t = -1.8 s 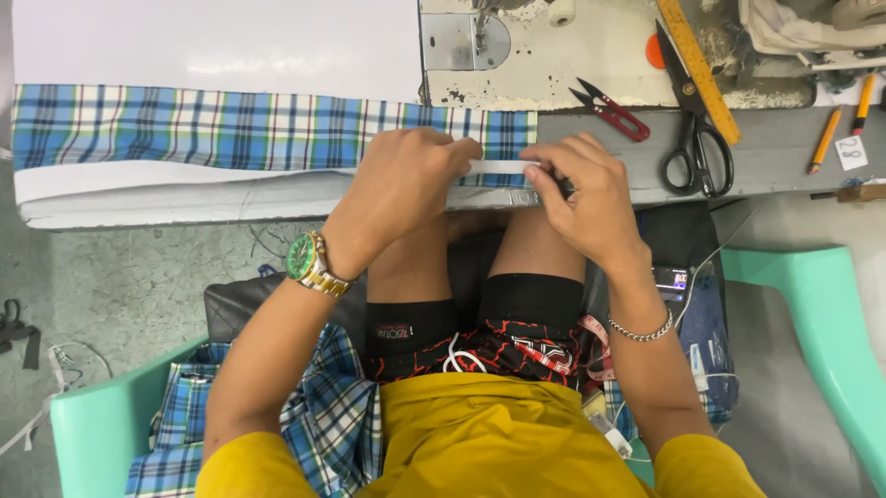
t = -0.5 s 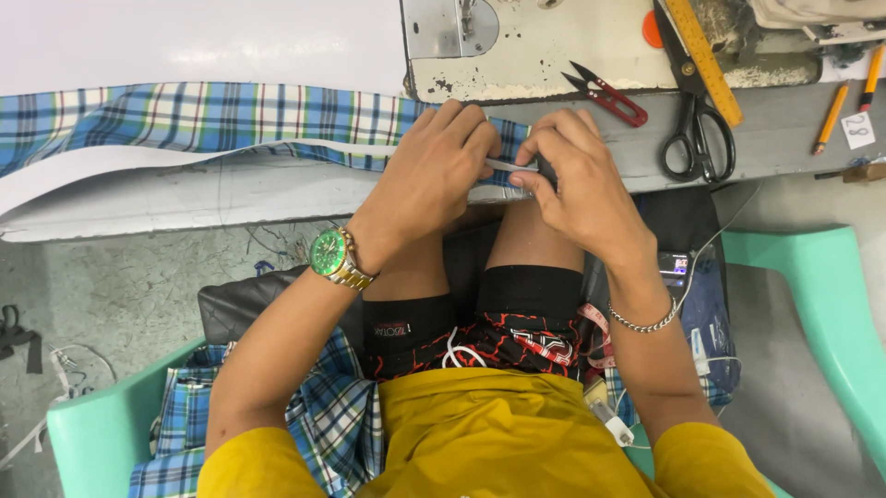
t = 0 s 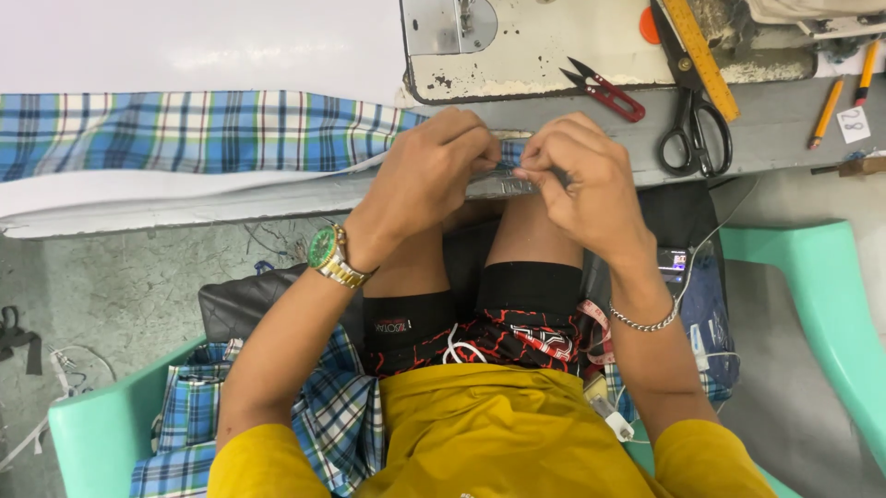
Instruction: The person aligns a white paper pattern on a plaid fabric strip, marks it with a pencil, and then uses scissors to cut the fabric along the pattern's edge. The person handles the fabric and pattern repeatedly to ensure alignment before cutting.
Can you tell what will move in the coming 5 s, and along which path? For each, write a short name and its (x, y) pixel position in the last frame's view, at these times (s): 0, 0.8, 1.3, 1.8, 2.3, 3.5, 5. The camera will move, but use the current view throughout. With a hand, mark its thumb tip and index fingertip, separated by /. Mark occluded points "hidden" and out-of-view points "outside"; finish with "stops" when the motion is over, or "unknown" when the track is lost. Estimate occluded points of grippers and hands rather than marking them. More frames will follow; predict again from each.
blue plaid fabric strip with white band: (263, 136) (267, 133) (271, 130) (260, 127) (258, 135) (231, 137) (285, 131)
left hand: (497, 156)/(482, 163) (485, 140)/(481, 131) (487, 141)/(479, 129) (489, 142)/(481, 131) (495, 142)/(481, 136) (501, 136)/(495, 136) (501, 150)/(495, 145)
right hand: (511, 167)/(532, 172) (511, 138)/(529, 137) (514, 129)/(520, 133) (509, 128)/(520, 131) (509, 132)/(532, 142) (519, 133)/(531, 139) (533, 151)/(526, 159)

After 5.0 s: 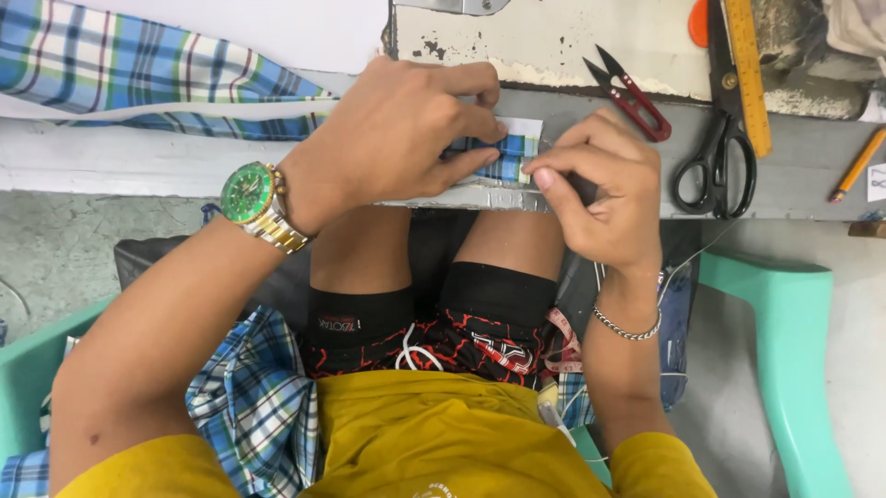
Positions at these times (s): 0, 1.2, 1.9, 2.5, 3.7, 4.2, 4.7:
blue plaid fabric strip with white band: (208, 83) (203, 81) (207, 81) (208, 81) (209, 96) (243, 103) (255, 111)
left hand: (496, 151)/(490, 142) (496, 150)/(494, 138) (495, 150)/(492, 137) (493, 149)/(490, 138) (486, 151)/(489, 136) (481, 139)/(477, 128) (477, 144)/(472, 134)
right hand: (536, 163)/(524, 169) (534, 174)/(522, 179) (532, 178)/(522, 182) (591, 160)/(578, 155) outside unknown

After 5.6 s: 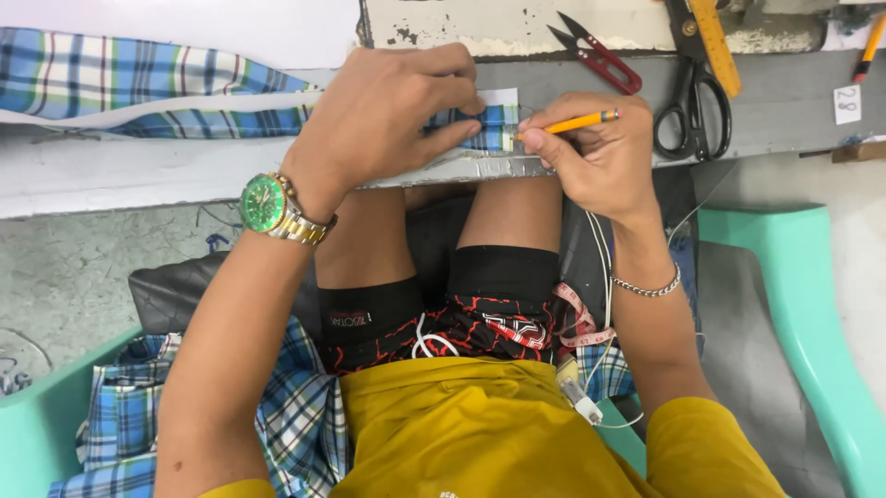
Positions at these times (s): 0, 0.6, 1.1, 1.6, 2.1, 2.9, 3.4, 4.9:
blue plaid fabric strip with white band: (201, 90) (195, 85) (189, 84) (172, 88) (127, 176) (246, 103) (271, 38) (225, 20)
yellow pencil: (570, 125) (563, 129) (585, 115) (834, 87) (779, 59) stops
left hand: (475, 122)/(463, 115) (475, 124)/(459, 113) (473, 122)/(462, 113) (477, 122)/(479, 85) (488, 186)/(461, 183) outside unknown
right hand: (521, 129)/(524, 133) (512, 131)/(518, 142) (529, 124)/(531, 128) (815, 76)/(804, 63) (586, 196)/(607, 114) (453, 290)/(420, 249) (386, 299)/(349, 237) (595, 82)/(618, 23)

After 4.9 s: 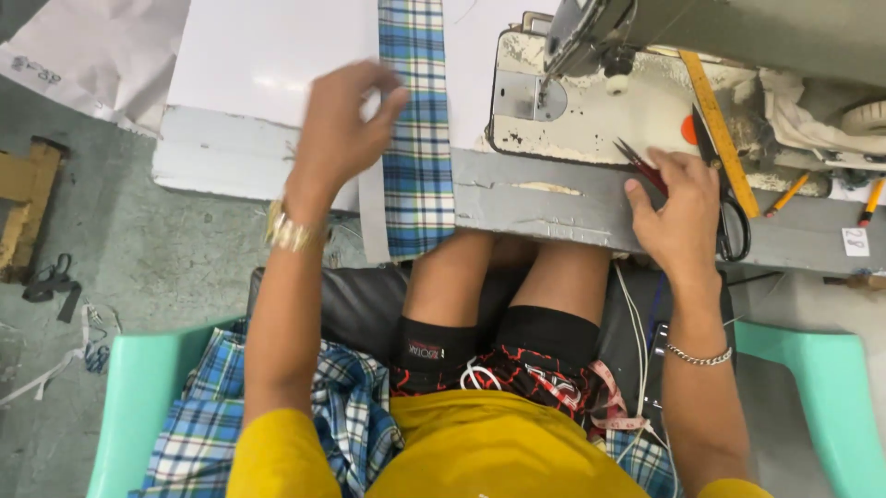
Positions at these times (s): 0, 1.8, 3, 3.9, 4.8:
blue plaid fabric strip with white band: (415, 111) hidden (419, 139) (421, 149) (437, 161)
large black scissors: (723, 196) (723, 196) (534, 318) (492, 304) (491, 304)
right hand: (637, 184)/(656, 150) (623, 178)/(635, 146) (543, 358)/(538, 315) (500, 342)/(497, 307) (498, 342)/(499, 310)

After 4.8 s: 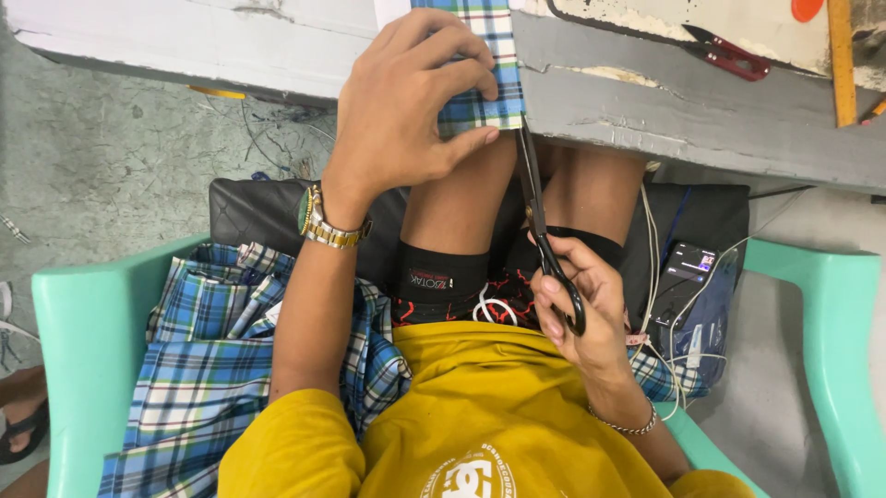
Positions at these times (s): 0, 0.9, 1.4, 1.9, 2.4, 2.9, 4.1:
blue plaid fabric strip with white band: (485, 28) (479, 21) (469, 22) (488, 64) (486, 75) (503, 108) (510, 140)
large black scissors: (543, 238) (539, 225) (544, 223) (563, 242) (570, 253) (587, 273) (568, 280)
left hand: (503, 132)/(489, 98) (491, 147)/(485, 98) (503, 117)/(486, 123) (524, 159)/(520, 162) (502, 152)/(479, 145) (508, 180)/(505, 189) (542, 204)/(541, 204)
right hand: (543, 281)/(540, 240) (536, 264)/(530, 228) (547, 265)/(535, 228) (568, 290)/(557, 250) (579, 297)/(560, 255) (598, 322)/(577, 268) (559, 316)/(550, 285)

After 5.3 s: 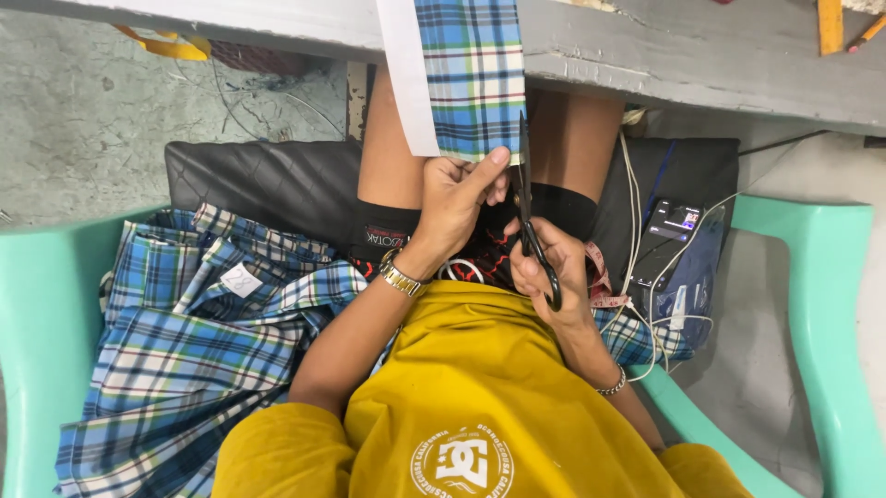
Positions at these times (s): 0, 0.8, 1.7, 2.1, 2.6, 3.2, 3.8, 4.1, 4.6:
left hand: (503, 151)/(501, 167) (505, 157)/(504, 168) (505, 159)/(504, 169) (507, 158)/(508, 166) (506, 158)/(507, 165) (507, 158)/(507, 166) (508, 164)/(508, 170) stops

